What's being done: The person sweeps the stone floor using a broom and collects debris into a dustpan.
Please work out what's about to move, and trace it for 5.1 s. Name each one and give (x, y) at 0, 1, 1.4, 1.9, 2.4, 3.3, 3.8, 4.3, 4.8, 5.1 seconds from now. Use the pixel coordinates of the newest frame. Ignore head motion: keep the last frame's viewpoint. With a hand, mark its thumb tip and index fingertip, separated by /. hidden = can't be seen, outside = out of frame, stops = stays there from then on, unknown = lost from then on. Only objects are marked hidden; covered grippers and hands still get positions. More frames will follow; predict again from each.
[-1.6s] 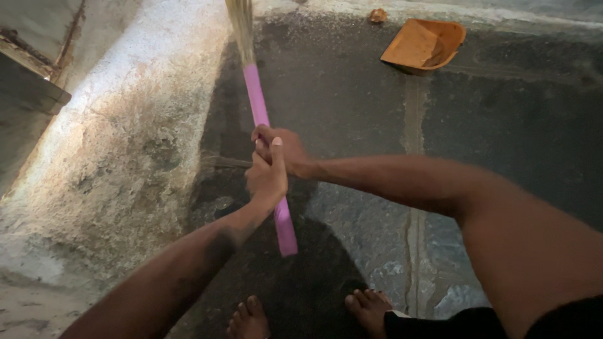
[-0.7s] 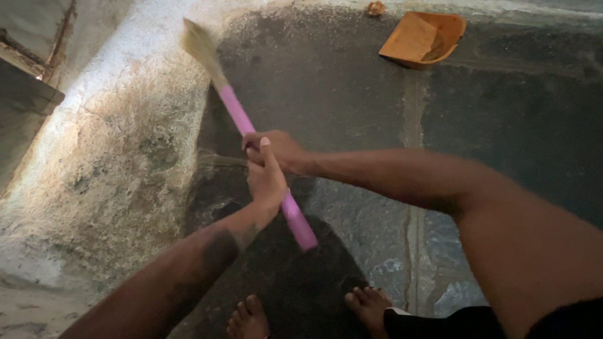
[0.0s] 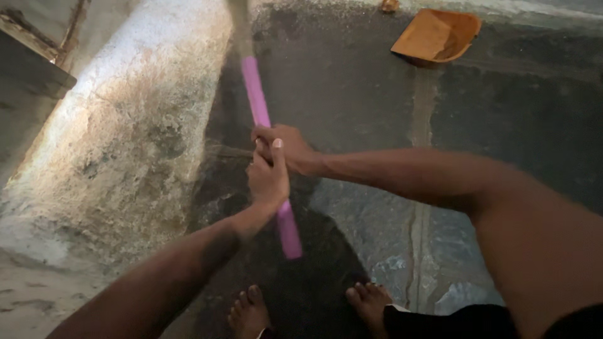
grass broom with pink handle: (255, 92) (236, 111) (235, 104) (235, 107) (221, 87) (244, 77) (227, 59) (228, 72) (234, 84) (255, 76)
left hand: (277, 144)/(258, 150) (259, 135)/(252, 147) (258, 132)/(246, 143) (260, 136)/(247, 145) (244, 118)/(233, 133) (252, 116)/(242, 132) (239, 86)/(228, 103) (244, 102)/(241, 122) (255, 119)/(235, 135) (269, 114)/(250, 127)
right hand: (257, 148)/(257, 141) (245, 147)/(245, 141) (242, 142)/(242, 138) (245, 145)/(244, 140) (229, 127)/(228, 125) (238, 114)/(234, 114) (224, 93)/(220, 92) (230, 102)/(223, 106) (238, 120)/(232, 122) (249, 112)/(245, 113)

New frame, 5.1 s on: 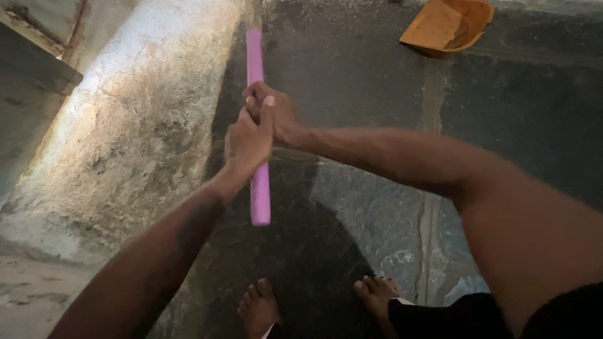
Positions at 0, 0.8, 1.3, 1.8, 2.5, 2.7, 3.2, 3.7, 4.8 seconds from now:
grass broom with pink handle: (254, 60) (248, 74) (245, 68) (234, 95) (233, 101) stops
left hand: (269, 99)/(251, 113) (269, 114)/(251, 125) (270, 119)/(250, 126) (252, 130)/(238, 143) (244, 140)/(240, 157) stops
right hand: (249, 98)/(245, 100) (252, 116)/(250, 112) (249, 118)/(250, 99) (235, 142)/(234, 128) (235, 159)/(240, 144) stops

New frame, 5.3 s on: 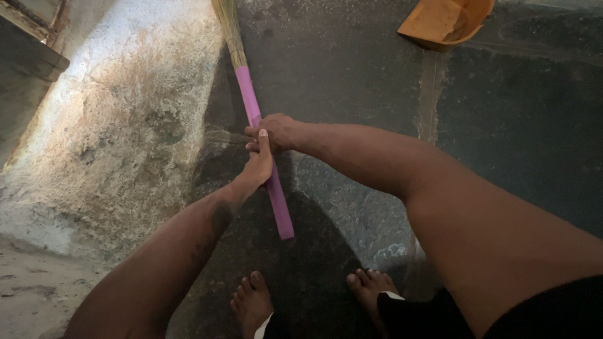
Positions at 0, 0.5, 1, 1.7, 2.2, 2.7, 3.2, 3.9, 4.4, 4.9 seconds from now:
grass broom with pink handle: (249, 94) (250, 95) (249, 96) (249, 96) (248, 97) (251, 97) (249, 100) (246, 103) (248, 95) (262, 84)
left hand: (262, 132)/(252, 149) (264, 132)/(252, 149) (262, 133)/(251, 150) (263, 134)/(250, 149) (261, 134)/(250, 152) (272, 131)/(259, 149) (271, 134)/(257, 151) (269, 134)/(256, 150) (270, 132)/(263, 150) (276, 119)/(269, 138)
right hand: (247, 148)/(256, 139) (248, 149)/(257, 139) (248, 148)/(257, 138) (248, 150)/(255, 138) (248, 149)/(253, 136) (255, 145)/(273, 129) (258, 152)/(271, 135) (254, 152)/(273, 142) (260, 141)/(266, 144) (267, 120)/(271, 128)

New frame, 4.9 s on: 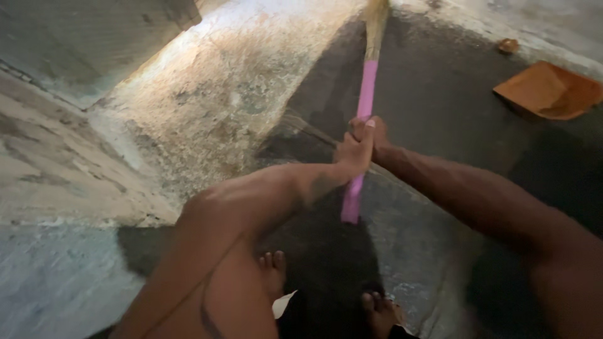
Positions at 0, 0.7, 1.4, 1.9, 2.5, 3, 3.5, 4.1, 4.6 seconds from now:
grass broom with pink handle: (367, 87) (358, 105) (359, 179) (427, 141) (431, 137) (381, 112) (439, 130) (441, 134) (470, 170)
left hand: (371, 124)/(350, 138) (395, 135)/(372, 150) (390, 223)/(378, 213) (365, 228)/(352, 219) (381, 236)/(362, 226) (369, 237)/(361, 229) (382, 240)/(373, 232) (375, 240)/(368, 238) (373, 240)/(362, 236)
right hand: (354, 121)/(353, 130) (364, 139)/(369, 147) (393, 228)/(398, 231) (440, 181)/(436, 193) (438, 175)/(433, 187) (393, 142)/(386, 159) (434, 170)/(420, 182) (427, 181)/(411, 187) (438, 212)/(418, 216)

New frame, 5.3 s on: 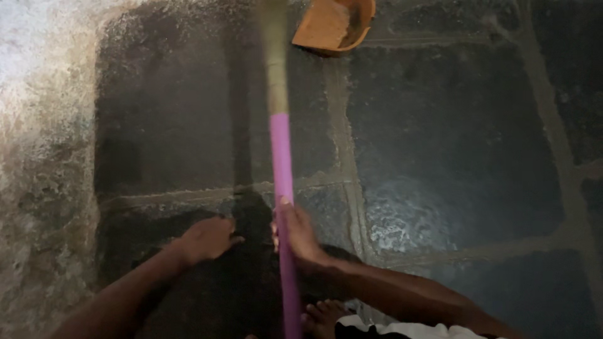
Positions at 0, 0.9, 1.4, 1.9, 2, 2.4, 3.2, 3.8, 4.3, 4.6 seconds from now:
grass broom with pink handle: (280, 137) (348, 141) (362, 130) (402, 103) (399, 82) (373, 96) (386, 73) (417, 94) (457, 105) (412, 89)
left hand: (243, 239)/(230, 235) (273, 210)/(260, 202) (263, 196)/(252, 192) (365, 62)/(347, 78) (352, 50)/(335, 67) (336, 28)/(321, 39) (353, 4)/(346, 8) outside outside (270, 6)/(271, 12)
right hand: (288, 204)/(277, 215) (368, 197)/(363, 207) (376, 177)/(369, 189) (422, 159)/(418, 170) (432, 139)/(431, 150) (418, 139)/(419, 143) (382, 71)/(377, 72) (418, 106)/(419, 106) (449, 114)/(450, 117) (406, 97)/(405, 98)

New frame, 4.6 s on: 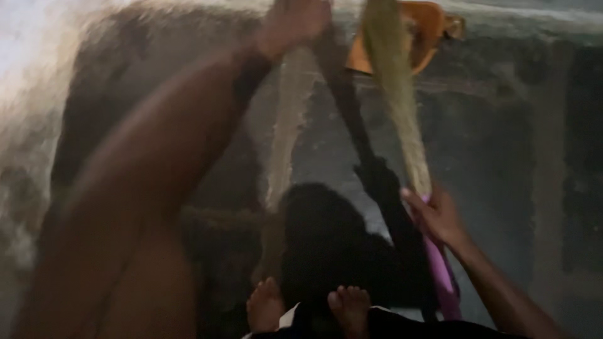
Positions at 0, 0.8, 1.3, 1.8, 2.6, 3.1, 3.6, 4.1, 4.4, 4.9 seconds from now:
grass broom with pink handle: (419, 181) (334, 156) (323, 186) (322, 206) (315, 190) (294, 189) (336, 184) (333, 204) (343, 193) (338, 169)
left hand: (273, 53)/(277, 57) (254, 213)/(260, 230) (251, 214)/(254, 235) (261, 231)/(252, 245) (277, 249)/(268, 254) (307, 248)/(299, 253) (317, 268)/(303, 273) (318, 279)/(297, 282) (315, 279)/(298, 283) (312, 221)/(311, 221)
right hand: (406, 192)/(411, 186) (324, 166)/(335, 163) (317, 198)/(326, 188) (329, 219)/(338, 203) (307, 194)/(313, 185) (289, 200)/(294, 191) (331, 194)/(343, 190) (339, 217)/(345, 208) (342, 206)/(348, 190) (332, 179)/(341, 170)

